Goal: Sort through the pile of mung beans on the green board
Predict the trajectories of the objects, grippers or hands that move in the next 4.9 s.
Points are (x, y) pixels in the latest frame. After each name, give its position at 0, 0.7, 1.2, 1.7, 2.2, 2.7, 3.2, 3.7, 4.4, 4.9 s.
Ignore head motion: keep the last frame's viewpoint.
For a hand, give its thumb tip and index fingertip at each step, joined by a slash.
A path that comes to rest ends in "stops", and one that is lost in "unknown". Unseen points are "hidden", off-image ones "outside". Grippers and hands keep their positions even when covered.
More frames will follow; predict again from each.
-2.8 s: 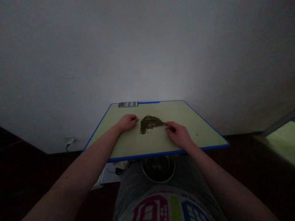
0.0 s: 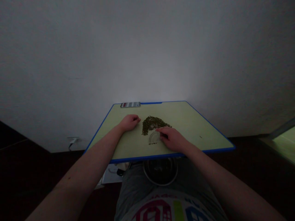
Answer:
clear plastic protractor: (154, 137) (155, 147) (157, 149) (159, 149) (156, 149) (160, 149) (166, 145) (166, 145) (154, 138) (155, 132)
right hand: (162, 136)/(155, 131) (161, 144)/(154, 139) (164, 148)/(158, 142) (166, 148)/(160, 142) (163, 149)/(157, 143) (166, 149)/(160, 143) (173, 147)/(168, 140) (172, 146)/(168, 140) (160, 141)/(155, 135) (159, 134)/(156, 130)

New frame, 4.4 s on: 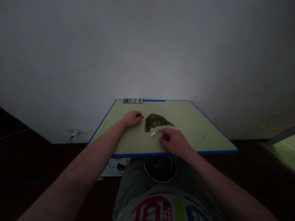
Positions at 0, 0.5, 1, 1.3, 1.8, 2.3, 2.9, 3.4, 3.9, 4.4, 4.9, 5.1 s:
clear plastic protractor: (157, 136) (159, 130) (167, 129) (175, 128) (162, 129) (171, 130) (157, 131) (160, 130) (173, 127) (164, 132) (158, 129) (163, 128)
right hand: (163, 139)/(158, 132) (162, 132)/(159, 128) (170, 132)/(169, 128) (178, 131)/(177, 127) (165, 131)/(163, 126) (175, 133)/(173, 128) (162, 133)/(159, 128) (164, 132)/(162, 127) (175, 130)/(174, 126) (166, 128)/(164, 124) (166, 131)/(161, 125) (169, 132)/(165, 126)

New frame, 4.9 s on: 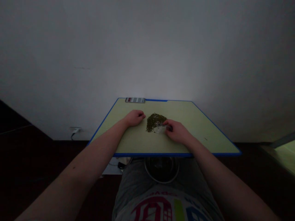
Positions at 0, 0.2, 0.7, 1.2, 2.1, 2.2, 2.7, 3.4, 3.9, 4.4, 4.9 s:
clear plastic protractor: (160, 129) (165, 129) (160, 126) (159, 128) (158, 131) (158, 131) (161, 130) (165, 131) (157, 131) (161, 131) (172, 130)
right hand: (168, 131)/(163, 125) (171, 132)/(168, 126) (164, 127)/(161, 122) (166, 129)/(161, 124) (166, 133)/(161, 127) (165, 133)/(161, 127) (166, 132)/(165, 127) (170, 133)/(168, 128) (161, 132)/(160, 127) (166, 132)/(166, 127) (175, 130)/(176, 127)

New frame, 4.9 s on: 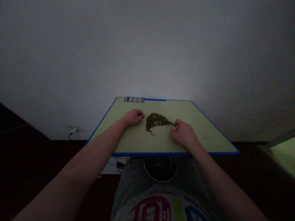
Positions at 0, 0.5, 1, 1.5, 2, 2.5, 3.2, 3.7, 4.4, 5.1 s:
clear plastic protractor: (171, 130) (159, 132) (156, 131) (156, 130) (156, 129) (155, 131) (160, 132) (157, 130) (162, 130) (173, 128)
right hand: (174, 129)/(175, 127) (163, 131)/(162, 127) (162, 132)/(160, 128) (161, 132)/(159, 128) (162, 131)/(160, 127) (161, 133)/(159, 128) (164, 131)/(164, 126) (161, 131)/(160, 126) (165, 131)/(165, 127) (174, 128)/(174, 125)

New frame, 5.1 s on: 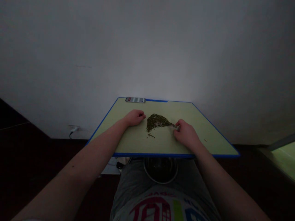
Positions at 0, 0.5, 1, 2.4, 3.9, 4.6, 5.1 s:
clear plastic protractor: (174, 130) (159, 134) (155, 131) (166, 135) (157, 130) stops
right hand: (175, 130)/(175, 126) (163, 133)/(162, 128) (160, 133)/(158, 128) (169, 134)/(169, 130) (162, 133)/(160, 128) stops

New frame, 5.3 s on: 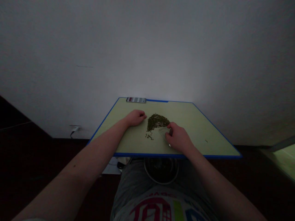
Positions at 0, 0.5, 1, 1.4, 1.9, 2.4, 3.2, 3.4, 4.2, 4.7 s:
clear plastic protractor: (165, 134) (161, 131) (176, 130) (167, 133) (151, 129) (144, 129) (146, 142) (149, 142) (159, 139) (144, 144)
right hand: (168, 133)/(168, 129) (164, 132)/(164, 128) (179, 132)/(180, 129) (170, 133)/(169, 128) (155, 130)/(151, 125) (148, 129)/(143, 125) (149, 138)/(141, 139) (153, 138)/(144, 139) (163, 137)/(156, 132) (147, 139)/(139, 141)

